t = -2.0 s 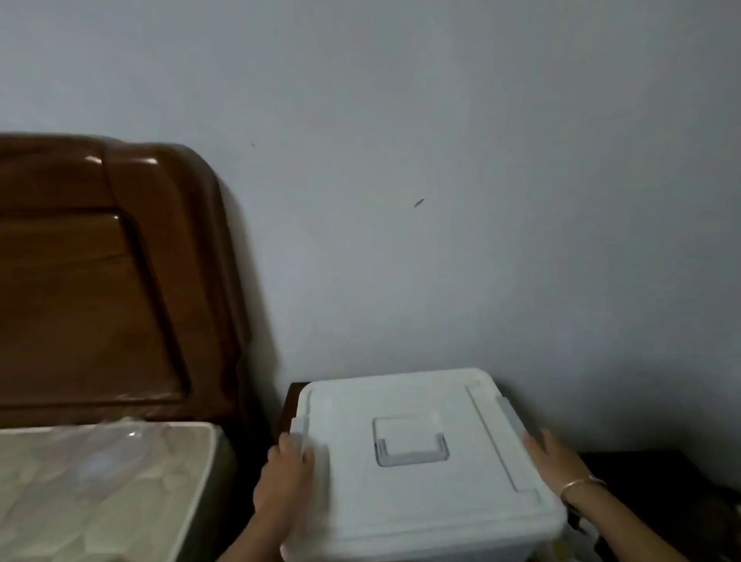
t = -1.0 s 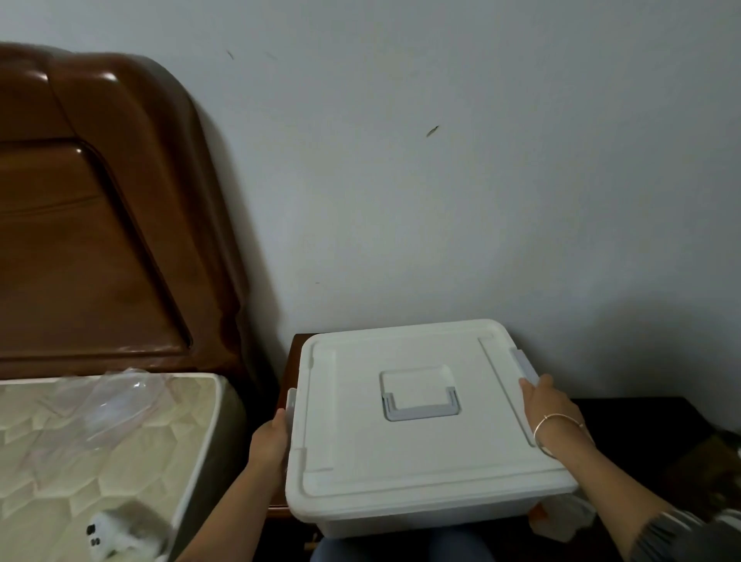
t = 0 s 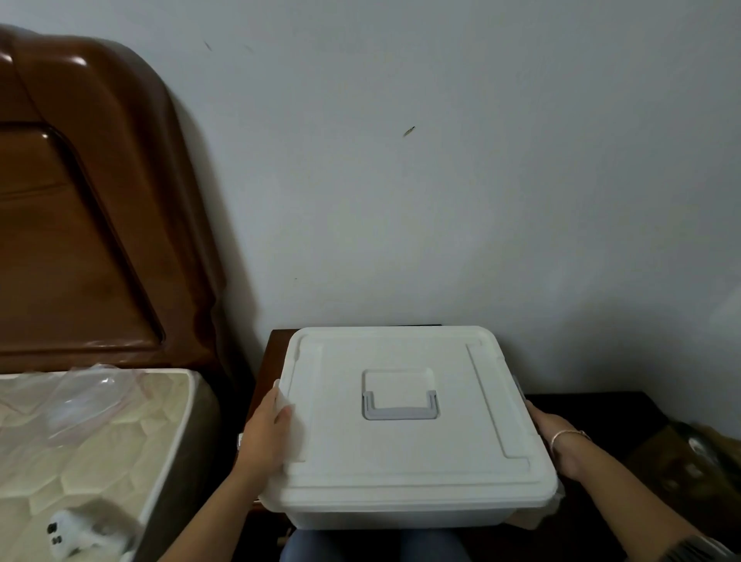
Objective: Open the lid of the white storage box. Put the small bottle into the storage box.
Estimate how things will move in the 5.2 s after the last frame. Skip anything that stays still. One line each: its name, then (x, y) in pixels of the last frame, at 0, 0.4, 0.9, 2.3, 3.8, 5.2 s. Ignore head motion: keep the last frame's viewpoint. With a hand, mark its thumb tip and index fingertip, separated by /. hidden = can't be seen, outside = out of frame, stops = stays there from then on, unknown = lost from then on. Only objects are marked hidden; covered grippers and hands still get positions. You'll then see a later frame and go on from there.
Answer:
white box lid with grey handle: (403, 411) (405, 414) (408, 381) (379, 284) stops
white plastic storage box: (403, 517) (408, 427) stops
clear bottle with white cap: hidden hidden hidden hidden (230, 461) (162, 508)
mauve bottle with white cap: hidden hidden hidden hidden (248, 463) (239, 487)
left hand: (289, 403)/(277, 381) (293, 411)/(284, 395) (290, 368)/(296, 359) (309, 273)/(309, 270) (147, 548)/(161, 519) (172, 523)/(175, 526)
right hand: (514, 396)/(512, 431) (528, 388)/(514, 408) (527, 366)/(502, 393) (443, 296)/(444, 283) (223, 546)/(209, 522) (247, 496)/(241, 486)

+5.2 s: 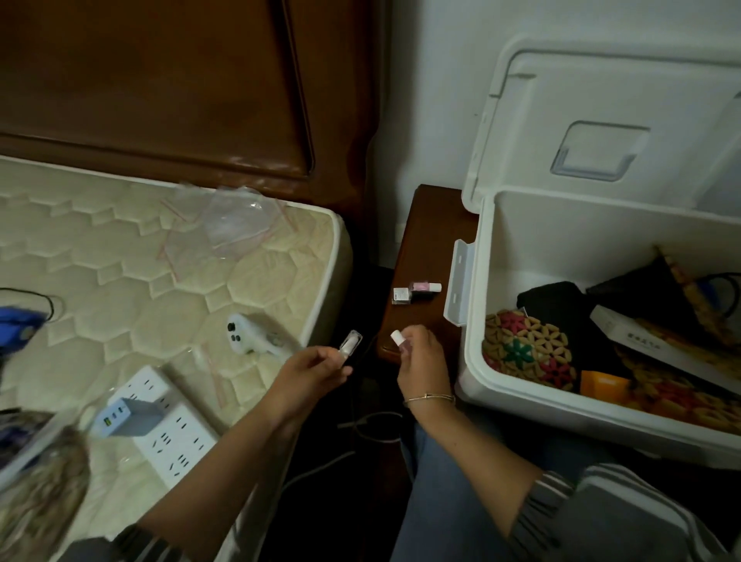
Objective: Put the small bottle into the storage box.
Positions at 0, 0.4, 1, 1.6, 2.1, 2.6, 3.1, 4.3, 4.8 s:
clear bottle with white cap: (350, 344) (316, 376) (392, 437) (435, 391) (560, 283) hidden hidden (488, 258) (488, 258)
mauve bottle with white cap: (401, 341) (370, 388) (466, 415) (512, 409) (669, 274) (678, 230) (681, 239) (503, 260) (501, 259)
left hand: (341, 357)/(344, 360) (308, 371)/(319, 363) (381, 349)/(373, 411) (421, 347)/(429, 369) (558, 263)/(551, 278) (502, 264)/(501, 255) (495, 253)/(492, 252) (497, 233)/(509, 236) (494, 235)/(508, 233)
right hand: (409, 352)/(402, 341) (366, 397)/(356, 380) (428, 415)/(411, 417) (498, 368)/(452, 375) (673, 251)/(654, 244) (675, 215)/(675, 208) (683, 223)/(674, 218) (506, 257)/(502, 259) (506, 253)/(503, 256)

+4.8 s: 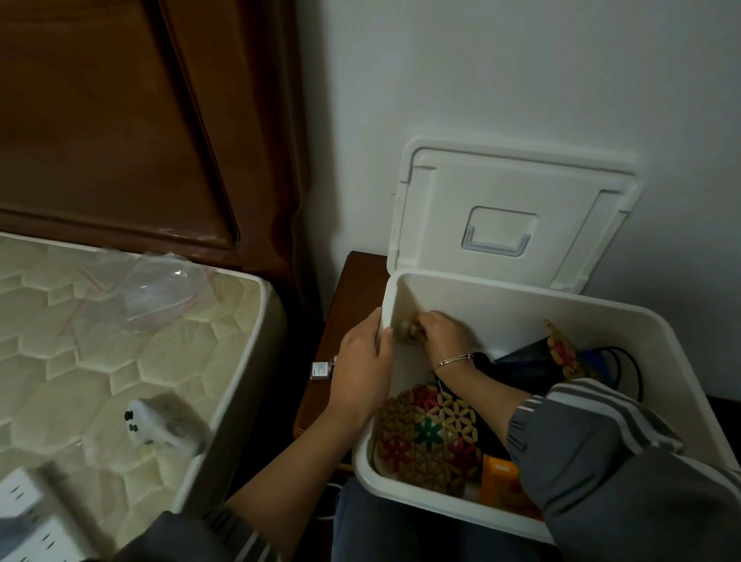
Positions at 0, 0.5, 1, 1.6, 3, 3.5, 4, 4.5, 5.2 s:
square bottle with black cap: (323, 370) (323, 370) (323, 370) (326, 375) (192, 435) (377, 367) (437, 328) (423, 337) (400, 350)
pink bottle with white cap: (344, 360) (344, 360) (344, 360) (344, 360) (245, 485) (518, 362) (557, 337) (559, 340) (545, 344)
left hand: (388, 323)/(403, 320) (309, 358)/(308, 336) (204, 444)/(212, 417) (325, 378)/(325, 356) (193, 437)/(219, 425) (388, 365)/(386, 371) (442, 343)/(434, 331) (420, 333)/(423, 335) (410, 325)/(414, 292)
right hand: (419, 327)/(419, 329) (426, 340)/(416, 324) (298, 434)/(295, 405) (344, 404)/(359, 364) (256, 476)/(245, 469) (512, 356)/(511, 351) (535, 329)/(543, 328) (537, 331)/(538, 326) (524, 338)/(522, 329)

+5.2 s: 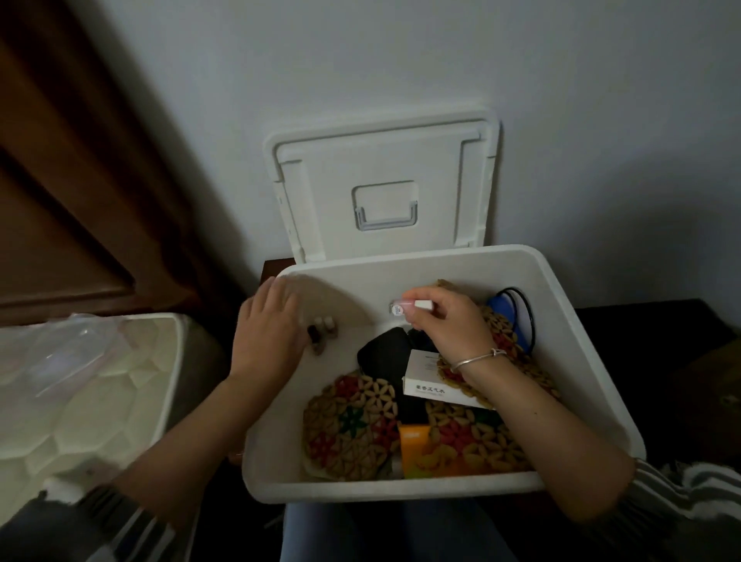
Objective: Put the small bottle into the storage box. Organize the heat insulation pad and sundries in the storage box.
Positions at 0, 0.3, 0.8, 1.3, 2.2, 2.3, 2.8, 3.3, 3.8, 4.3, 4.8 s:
white plastic storage box: (426, 373) (426, 373) (426, 373) (426, 373) (426, 373) (426, 373) (402, 384) (380, 395) (377, 390) (374, 391) (379, 398)
pink bottle with white cap: (410, 307) (328, 330) (317, 337) (317, 339) (294, 368) stops
round floral bamboo trivet: (498, 333) (498, 333) (498, 333) (498, 333) (498, 333) (498, 333) (498, 333) (498, 333) (498, 333) (449, 343) (400, 328)
flat white carton: (440, 382) (440, 382) (440, 382) (440, 382) (440, 382) (440, 382) (440, 382) (443, 430) (409, 416) (378, 445) (378, 445)
left hand: (300, 323)/(297, 290) (277, 314)/(271, 284) (267, 315)/(264, 286) (268, 317)/(265, 288) (272, 329)/(259, 296) (276, 342)/(267, 307) (256, 382)/(242, 340) (388, 380)/(373, 371) (369, 380)/(356, 377) (438, 338)/(409, 344) (364, 322)/(380, 320)
right hand: (401, 305)/(400, 297) (329, 332)/(336, 318) (328, 334)/(335, 335) (329, 332)/(338, 323) (467, 309)/(472, 285) (530, 333)/(547, 300) (565, 376)/(570, 328) (547, 391)/(546, 343) (545, 391)/(549, 351) (544, 391)/(549, 350) (511, 402)/(527, 353)

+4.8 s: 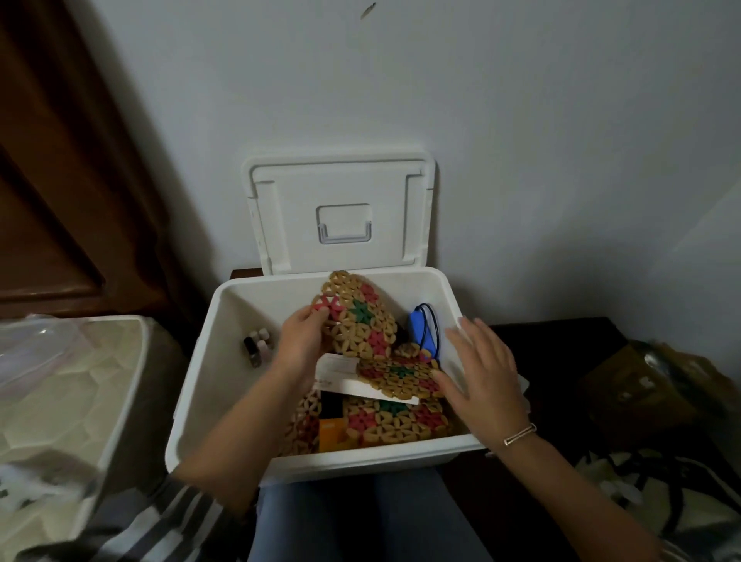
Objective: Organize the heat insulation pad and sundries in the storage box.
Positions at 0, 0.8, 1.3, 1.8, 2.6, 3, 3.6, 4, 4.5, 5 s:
round floral bamboo trivet: (353, 316) (268, 362) (263, 366) (270, 365) hidden hidden hidden hidden hidden hidden
round floral bamboo trivet: (401, 377) (384, 368) (401, 372) (366, 312) (258, 362) (261, 365) (263, 368) hidden hidden hidden
round floral bamboo trivet: (395, 419) (395, 419) (395, 419) (395, 419) (395, 419) (379, 411) (407, 330) (281, 364) (259, 365) (255, 367)
round floral bamboo trivet: hidden hidden hidden hidden hidden (332, 391) (332, 391) (367, 386) (389, 383) (385, 373)
flat white carton: (353, 380) (353, 380) (353, 380) (353, 380) (347, 383) (304, 362) stops
left hand: (324, 310)/(337, 310) (231, 352)/(253, 341) (226, 355)/(246, 348) (249, 354)/(264, 345) (248, 363)/(257, 351) (252, 361)/(255, 347) (252, 361)/(257, 350) (225, 342)/(269, 348) (245, 359)/(256, 347) (245, 359)/(251, 349)
right hand: (434, 368)/(447, 331) (381, 389)/(376, 373) (415, 340)/(419, 343) (417, 280)/(394, 283) (363, 396)/(370, 369) (383, 416)/(394, 398) (428, 295)/(424, 300) (316, 316)/(311, 324) (413, 353)/(417, 341) (414, 345)/(416, 339)

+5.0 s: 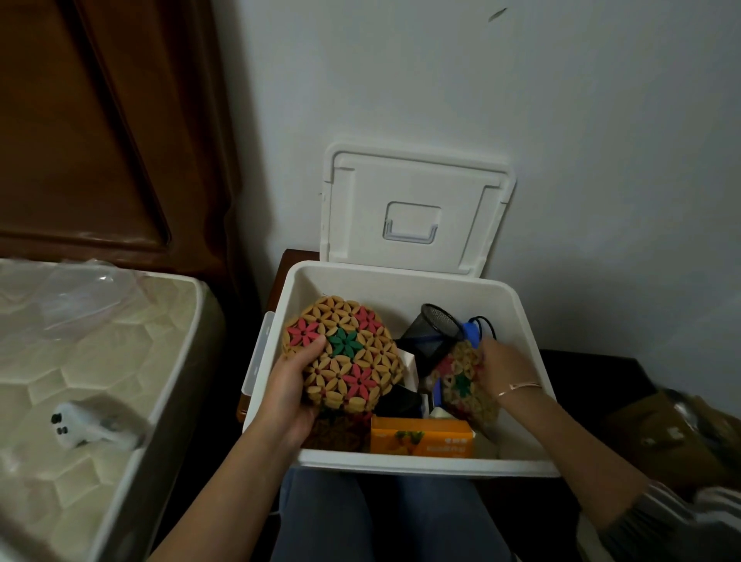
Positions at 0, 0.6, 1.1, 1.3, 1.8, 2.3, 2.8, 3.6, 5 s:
round floral bamboo trivet: (463, 382) (398, 356) (286, 337) (210, 326) (202, 352) (253, 336) (289, 389) hidden hidden
round floral bamboo trivet: (336, 430) (336, 430) (336, 430) (336, 430) (325, 411) (387, 294) (375, 380) (318, 400) (314, 332)
small orange carton: (421, 438) (421, 438) (421, 438) (421, 438) (421, 438) (421, 438) (421, 438) (421, 438) (412, 307)
left hand: (330, 344)/(328, 333) (333, 334)/(355, 340) (264, 337)/(283, 323) (200, 333)/(221, 316) (192, 362)/(208, 343) (250, 343)/(251, 316) (316, 379)/(345, 360) (286, 397)/(296, 368) (287, 359)/(295, 340)
right hand: (481, 358)/(481, 352) (436, 314)/(426, 312) (358, 293)/(343, 294) (320, 376)/(314, 367) (327, 391)/(318, 346) (435, 278)/(422, 266) (397, 334)/(391, 310) (467, 418)/(460, 389) (424, 327)/(431, 290)

